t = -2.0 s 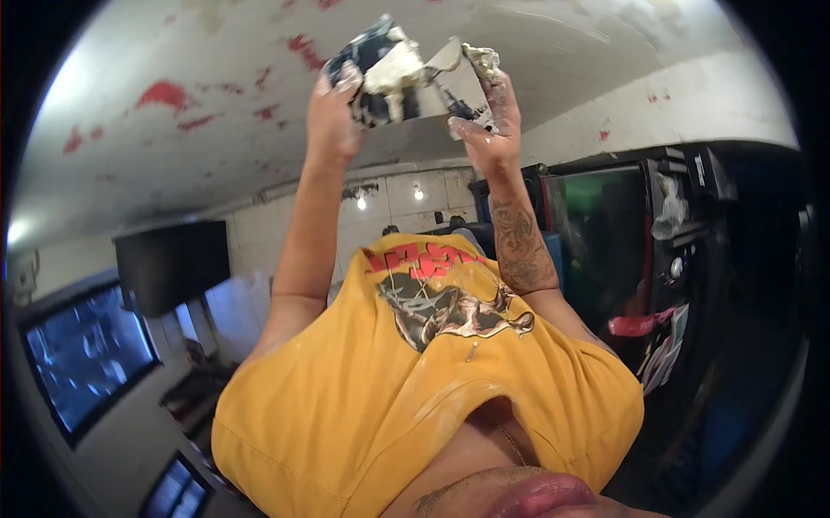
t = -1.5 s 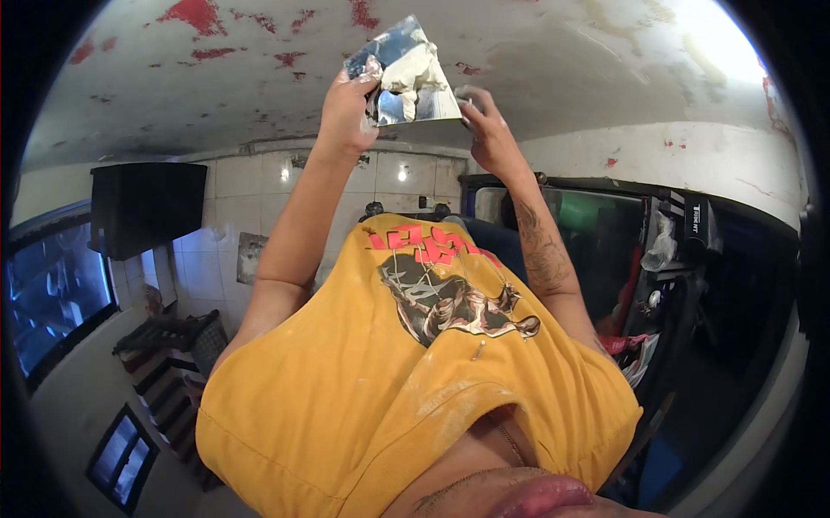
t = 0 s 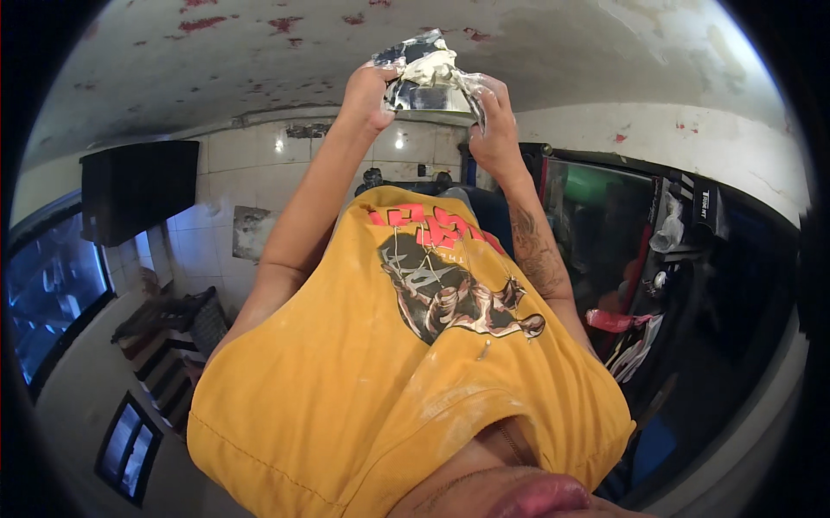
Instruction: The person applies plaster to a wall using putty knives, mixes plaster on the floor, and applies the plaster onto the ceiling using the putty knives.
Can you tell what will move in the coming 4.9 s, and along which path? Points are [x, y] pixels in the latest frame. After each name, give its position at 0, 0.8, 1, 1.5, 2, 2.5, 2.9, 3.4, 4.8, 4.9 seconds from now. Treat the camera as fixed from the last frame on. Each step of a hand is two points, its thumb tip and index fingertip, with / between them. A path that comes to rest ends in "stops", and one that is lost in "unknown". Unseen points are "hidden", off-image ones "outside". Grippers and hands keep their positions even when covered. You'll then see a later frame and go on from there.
bluish steel putty knife: [415, 65] [415, 67] [385, 35] outside outside outside outside outside [446, 72] [433, 84]
plaster-smeared rusty putty knife: [444, 98] [438, 108] [494, 115] [650, 96] [646, 64] [580, 24] [673, 95] [628, 36] [506, 49] [463, 65]
left hand: [394, 69]/[402, 60] [401, 54]/[404, 49] [360, 31]/[368, 19] outside unknown
right hand: [483, 120]/[472, 89] [481, 130]/[454, 110] [505, 125]/[499, 95] [653, 98]/[667, 94] [632, 60]/[655, 68] [563, 29]/[602, 34] [663, 91]/[675, 92] [609, 30]/[634, 42] [528, 76]/[515, 42] [489, 86]/[469, 61]

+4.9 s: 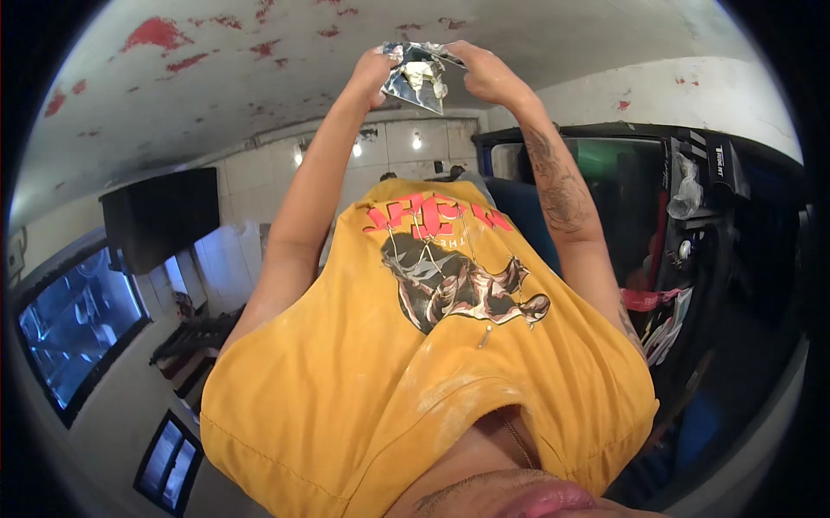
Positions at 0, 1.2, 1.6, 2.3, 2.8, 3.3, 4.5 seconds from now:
bluish steel putty knife: [416, 78] [373, 100] [395, 68] [410, 62] [314, 11] outside outside
plaster-smeared rusty putty knife: [441, 54] [470, 92] [482, 69] [515, 79] [530, 75] [668, 62] [683, 63]
left hand: [399, 57]/[407, 53] [361, 96]/[365, 83] [386, 65]/[378, 52] [388, 56]/[380, 46] outside unknown
right hand: [472, 70]/[446, 49] [490, 99]/[490, 66] [491, 86]/[484, 47] [515, 113]/[544, 66] [545, 87]/[550, 66] [660, 62]/[673, 69] [674, 61]/[690, 71]

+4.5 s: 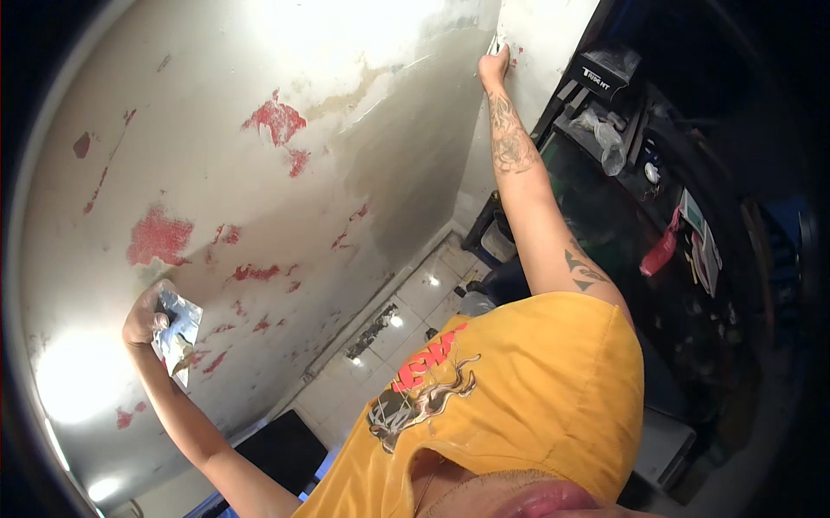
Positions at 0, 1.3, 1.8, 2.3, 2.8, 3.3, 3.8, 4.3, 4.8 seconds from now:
bluish steel putty knife: [178, 330] [303, 291] [297, 301] [285, 291] [189, 325] stops
plaster-smeared rusty putty knife: [494, 47] [348, 264] [347, 287] [384, 272] [455, 72] [387, 86] [477, 65] [416, 65] [454, 90]
left hand: [164, 324]/[173, 298] [285, 298]/[279, 290] [291, 303]/[272, 302] [269, 302]/[261, 297] [177, 314]/[179, 285] [173, 328]/[184, 298] [174, 328]/[185, 296] [175, 332]/[186, 300] [176, 325]/[184, 291]
right hand: [489, 56]/[504, 44] [368, 275]/[337, 254] [376, 278]/[346, 278] [403, 265]/[377, 251] [456, 71]/[452, 53] [381, 103]/[397, 78] [468, 79]/[476, 60] [407, 77]/[421, 60] [450, 106]/[459, 85]

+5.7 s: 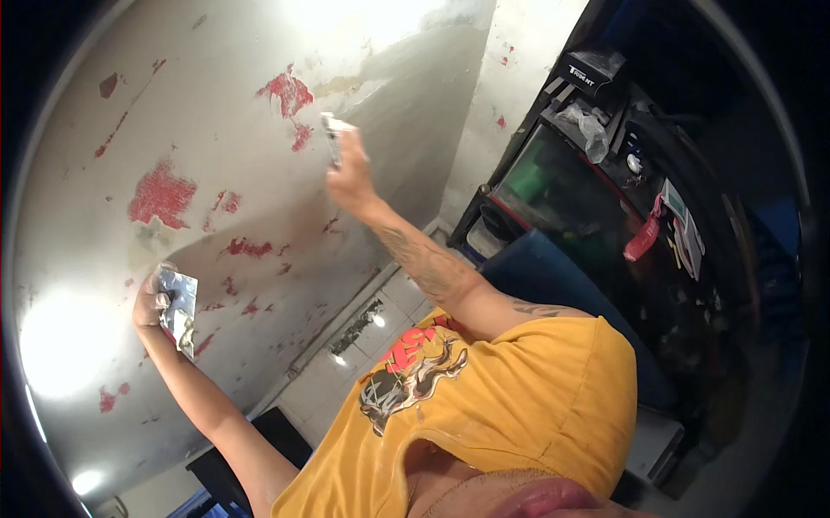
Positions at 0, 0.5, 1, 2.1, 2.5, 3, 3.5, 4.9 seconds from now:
bluish steel putty knife: [179, 307] [180, 301] [177, 300] [306, 281] [308, 268] [264, 274] [173, 267] [170, 277]
plaster-smeared rusty putty knife: [333, 139] [498, 40] [316, 126] [381, 235] [368, 269] [413, 166] [481, 85] [432, 92]
left hand: [164, 301]/[173, 269] [166, 305]/[174, 276] [153, 277]/[161, 263] [293, 289]/[284, 284] [300, 274]/[289, 274] [252, 277]/[244, 270] [152, 255]/[167, 223] [152, 268]/[165, 237]
right hand: [348, 149]/[349, 115] [479, 50]/[494, 41] [332, 146]/[337, 111] [402, 239]/[373, 231] [390, 264]/[359, 266] [433, 178]/[414, 144] [483, 89]/[484, 68] [420, 111]/[435, 91]

